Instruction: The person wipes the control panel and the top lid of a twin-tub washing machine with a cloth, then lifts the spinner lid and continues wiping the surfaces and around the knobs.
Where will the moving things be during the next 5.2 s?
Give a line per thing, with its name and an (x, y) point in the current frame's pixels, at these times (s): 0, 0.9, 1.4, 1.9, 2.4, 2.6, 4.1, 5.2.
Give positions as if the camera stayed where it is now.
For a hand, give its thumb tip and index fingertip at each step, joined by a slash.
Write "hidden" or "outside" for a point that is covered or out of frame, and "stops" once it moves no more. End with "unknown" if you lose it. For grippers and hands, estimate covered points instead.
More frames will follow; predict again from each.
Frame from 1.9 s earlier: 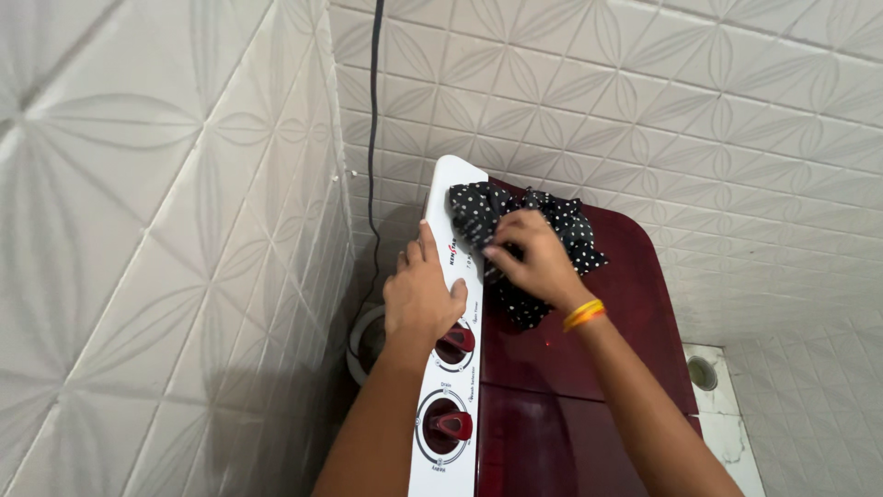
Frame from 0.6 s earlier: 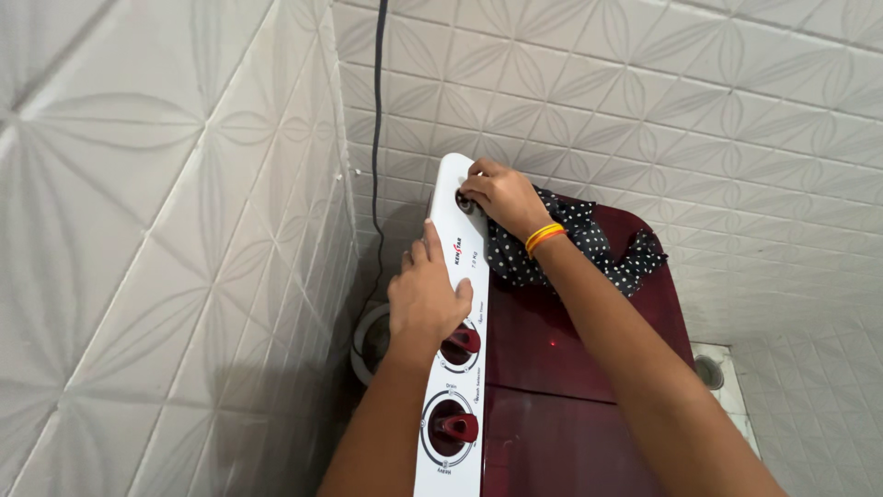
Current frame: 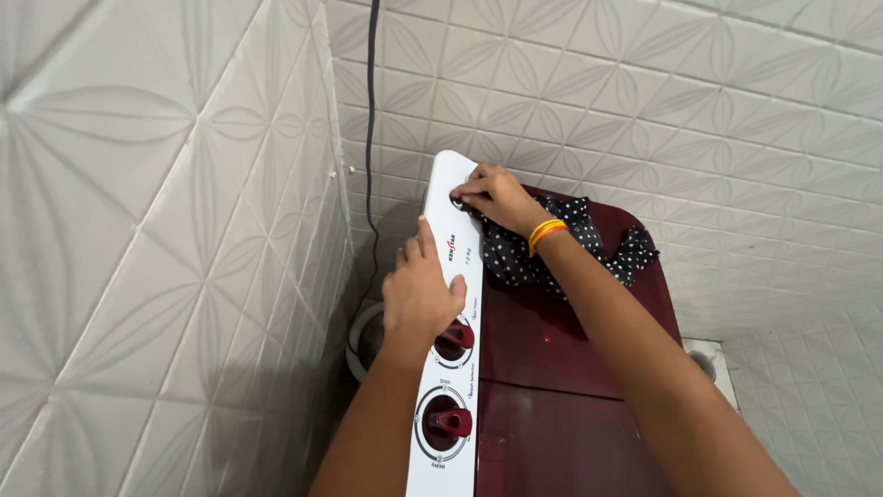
black polka-dot cloth: (563, 244) (566, 241) (564, 238) (566, 242) (564, 239) (561, 248) (554, 255) (561, 262)
right hand: (463, 201)/(453, 193) (471, 218)/(459, 196) (460, 193)/(461, 183) (469, 201)/(456, 194) (462, 194)/(456, 189) (475, 208)/(455, 193) (464, 204)/(456, 193) (498, 243)/(509, 227)

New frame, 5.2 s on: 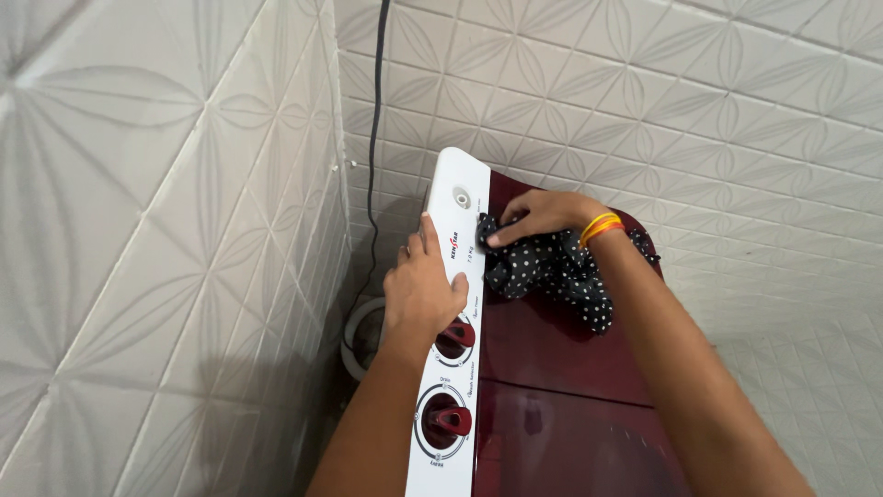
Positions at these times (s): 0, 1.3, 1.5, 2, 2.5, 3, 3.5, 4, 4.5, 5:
black polka-dot cloth: (560, 265) (562, 246) (564, 245) (564, 246) (564, 248) (564, 244) (561, 246) (560, 246) (564, 254) (564, 245)
right hand: (498, 244)/(509, 228) (464, 193)/(460, 187) (469, 209)/(460, 194) (471, 196)/(464, 182) (466, 195)/(464, 186) (460, 215)/(457, 193) (459, 218)/(468, 187) (448, 214)/(456, 195) (471, 200)/(476, 189) (468, 199)/(460, 190)

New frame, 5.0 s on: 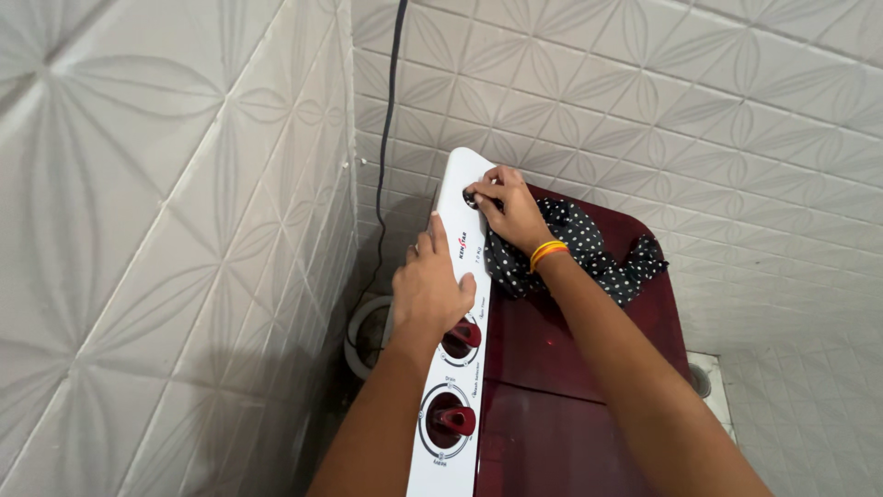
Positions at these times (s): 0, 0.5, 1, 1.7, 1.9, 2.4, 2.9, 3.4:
black polka-dot cloth: (571, 248) (571, 249) (566, 247) (567, 248) (572, 248) (564, 241) (579, 271) (497, 236)
right hand: (477, 198)/(469, 190) (470, 191)/(475, 184) (480, 191)/(483, 187) (480, 223)/(480, 203) (491, 216)/(477, 203) (478, 189)/(486, 179) (524, 262)/(535, 247) (482, 252)/(525, 223)

